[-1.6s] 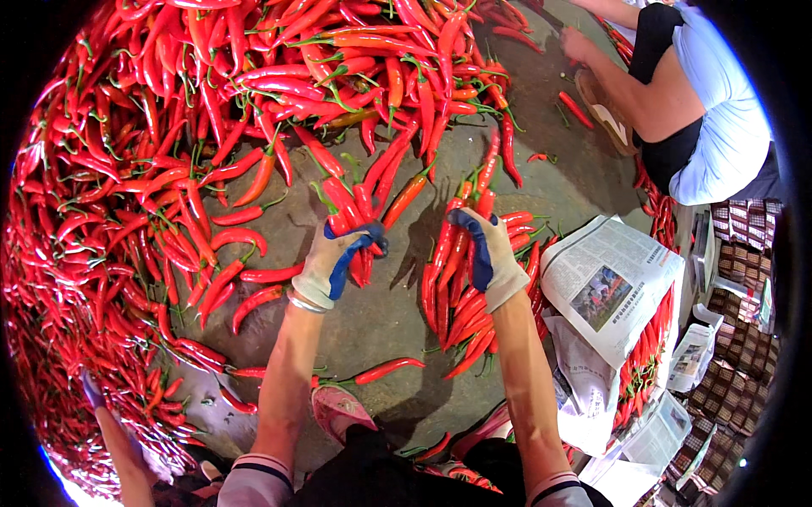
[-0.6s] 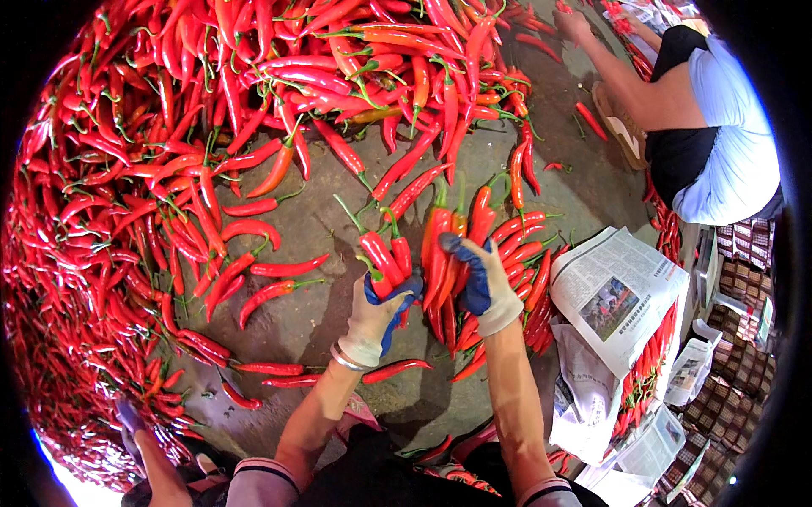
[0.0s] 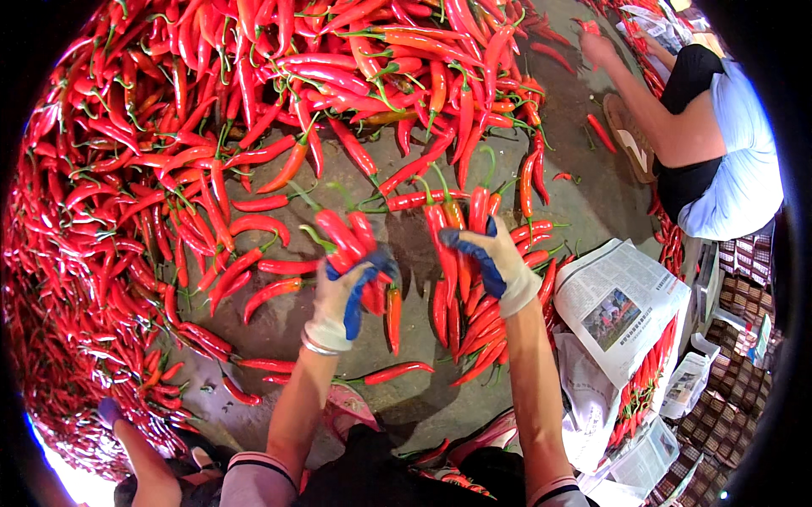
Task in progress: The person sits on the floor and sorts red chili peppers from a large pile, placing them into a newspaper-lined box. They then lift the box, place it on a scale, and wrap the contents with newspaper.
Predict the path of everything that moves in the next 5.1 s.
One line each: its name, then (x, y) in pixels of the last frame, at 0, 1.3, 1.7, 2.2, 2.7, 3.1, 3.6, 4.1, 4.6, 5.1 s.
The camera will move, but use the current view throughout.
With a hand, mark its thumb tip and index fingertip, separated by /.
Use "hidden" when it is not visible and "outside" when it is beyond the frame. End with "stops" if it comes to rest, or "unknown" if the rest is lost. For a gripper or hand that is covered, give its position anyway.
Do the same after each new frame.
bunch of red chili peppers: (403, 238) (403, 235) (401, 236) (404, 236) (429, 267) (587, 357) (601, 436) (600, 435) (619, 427) (614, 418)
left hand: (374, 259)/(374, 246) (366, 228)/(394, 208) (361, 229)/(397, 207) (396, 257)/(399, 217) (460, 319)/(463, 297) (593, 415)/(598, 385) (603, 457)/(598, 464) (599, 487)/(596, 478) (599, 454)/(610, 446) (595, 453)/(608, 446)
right hand: (446, 236)/(442, 219) (401, 253)/(419, 211) (408, 264)/(423, 219) (407, 261)/(419, 216) (458, 305)/(482, 248) (600, 403)/(615, 363) (613, 454)/(619, 430) (608, 451)/(619, 434) (623, 442)/(633, 431) (616, 436)/(626, 424)

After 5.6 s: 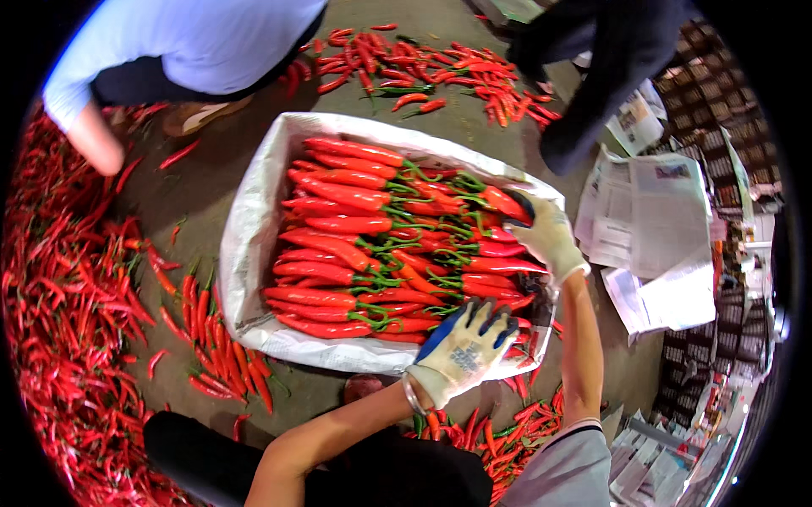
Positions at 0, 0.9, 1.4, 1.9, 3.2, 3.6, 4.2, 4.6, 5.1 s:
bunch of red chili peppers: (218, 349) (218, 349) (223, 379) (230, 363) (230, 359) (263, 356) (232, 380) (209, 385) (207, 378)
left hand: (501, 350)/(515, 322) (189, 375)/(187, 362) (221, 393)/(197, 379) (210, 386)/(193, 366) (216, 392)/(210, 374) (236, 365)/(220, 349) (212, 391)/(197, 377) (181, 400)/(187, 383) (174, 387)/(172, 366)
right hand: (507, 226)/(513, 192) (258, 414)/(258, 379) (232, 397)/(233, 373) (251, 381)/(252, 347) (231, 352)/(230, 340) (252, 362)/(249, 343) (257, 380)/(247, 370) (253, 383)/(229, 367) (266, 385)/(236, 364)

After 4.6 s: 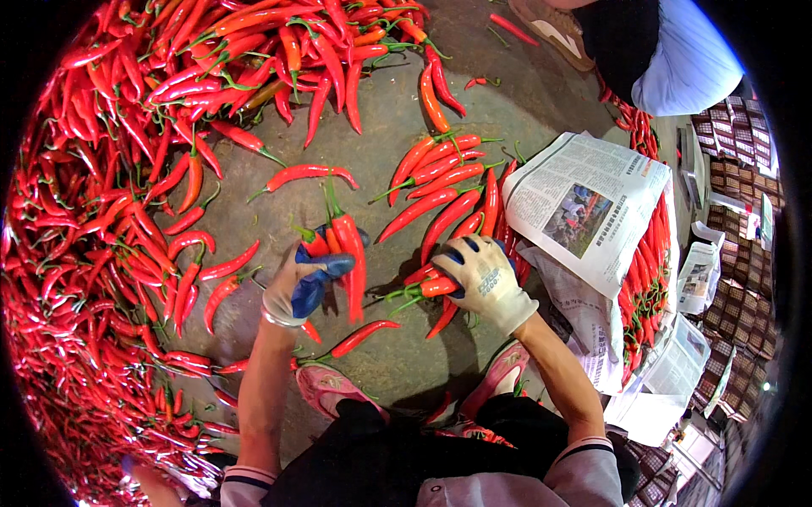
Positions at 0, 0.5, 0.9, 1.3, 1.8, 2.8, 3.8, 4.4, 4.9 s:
bunch of red chili peppers: (381, 264) (387, 254) (471, 239) (455, 222) (431, 260) (393, 238) (655, 287) (651, 280) (647, 281)
left hand: (337, 262)/(346, 241) (350, 240)/(353, 207) (418, 219)/(425, 197) (432, 228)/(415, 195) (418, 274)/(423, 261) (394, 272)/(389, 236) (656, 292)/(642, 285) (648, 317)/(641, 321) (590, 384)/(581, 368)
right hand: (452, 296)/(437, 263) (463, 307)/(449, 265) (483, 241)/(479, 236) (467, 239)/(464, 229) (440, 283)/(432, 271) (399, 273)/(406, 227) (670, 307)/(663, 284) (659, 290)/(671, 270) (660, 278)/(671, 259)

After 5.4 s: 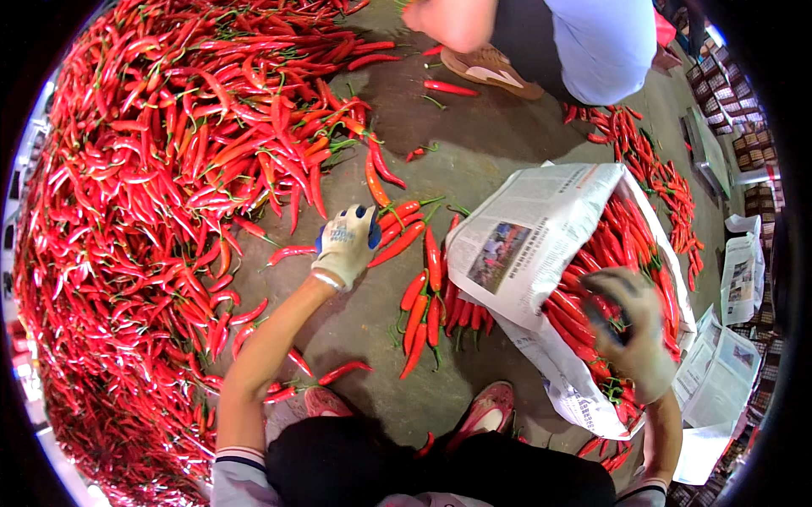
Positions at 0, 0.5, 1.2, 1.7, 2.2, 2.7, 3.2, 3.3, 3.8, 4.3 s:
bunch of red chili peppers: (396, 231) (378, 243) (333, 281) (349, 249) (431, 277) (355, 273) (351, 269) (337, 276) (404, 288) (347, 277)
left hand: (376, 234)/(371, 214) (367, 262)/(358, 246) (309, 273)/(323, 264) (319, 227)/(349, 221) (383, 226)/(379, 214) (310, 253)/(311, 245) (312, 244)/(314, 233) (294, 249)/(299, 238) (366, 299)/(382, 292) (317, 313)/(320, 289)
right hand: (590, 320)/(592, 282) (391, 227)/(403, 206) (371, 307)/(357, 275) (418, 265)/(446, 250) (432, 287)/(437, 279) (421, 297)/(435, 281) (418, 310)/(437, 295) (400, 327)/(421, 299) (427, 294)/(437, 279) (403, 266)/(410, 234)

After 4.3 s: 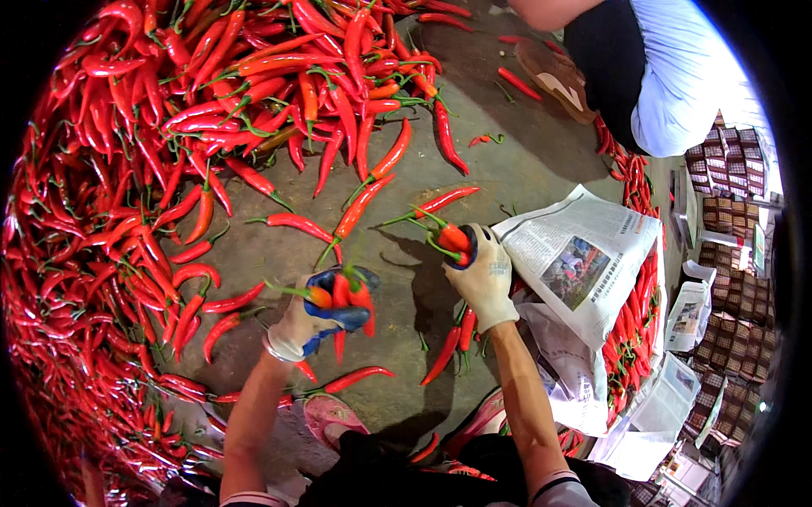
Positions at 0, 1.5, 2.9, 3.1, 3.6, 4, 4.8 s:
bunch of red chili peppers: (400, 269) (322, 284) (419, 314) (423, 319) (407, 347) (410, 328) (420, 302)
left hand: (360, 314)/(365, 281) (282, 298)/(286, 266) (379, 312)/(374, 287) (398, 318)/(393, 291) (395, 360)/(389, 328) (402, 317)/(408, 289) (402, 304)/(416, 260)
right hand: (451, 262)/(466, 227) (395, 299)/(393, 257) (459, 346)/(460, 319) (440, 358)/(443, 331) (412, 358)/(407, 352) (417, 325)/(408, 313) (430, 301)/(419, 284)

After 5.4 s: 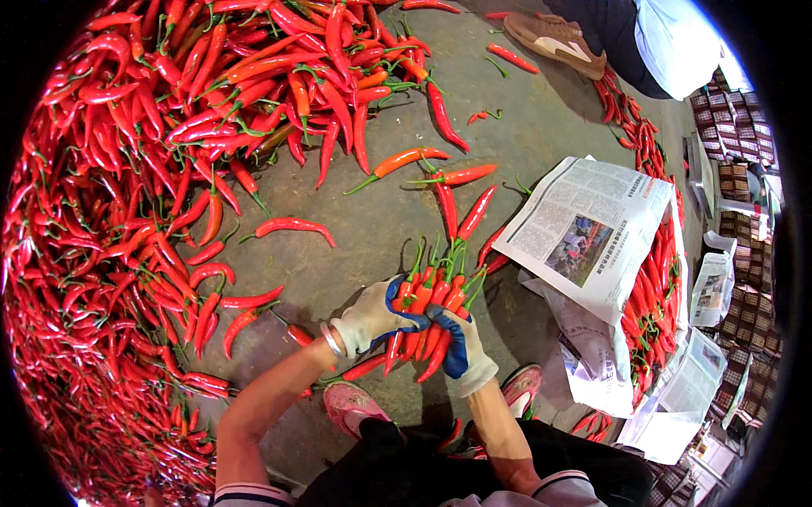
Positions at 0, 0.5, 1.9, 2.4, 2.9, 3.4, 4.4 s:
bunch of red chili peppers: (428, 311) (438, 313) (433, 289) (607, 346) (648, 339) (652, 335) (659, 327)
left hand: (426, 325)/(420, 291) (431, 332)/(423, 307) (442, 331)/(443, 310) (602, 391)/(597, 371) (640, 382)/(632, 382) (614, 407)/(610, 398) (616, 368)/(630, 361)
right hand: (435, 313)/(430, 296) (443, 313)/(435, 303) (447, 323)/(445, 292) (635, 388)/(624, 351) (666, 349)/(670, 327) (628, 376)/(638, 360) (648, 358)/(661, 339)

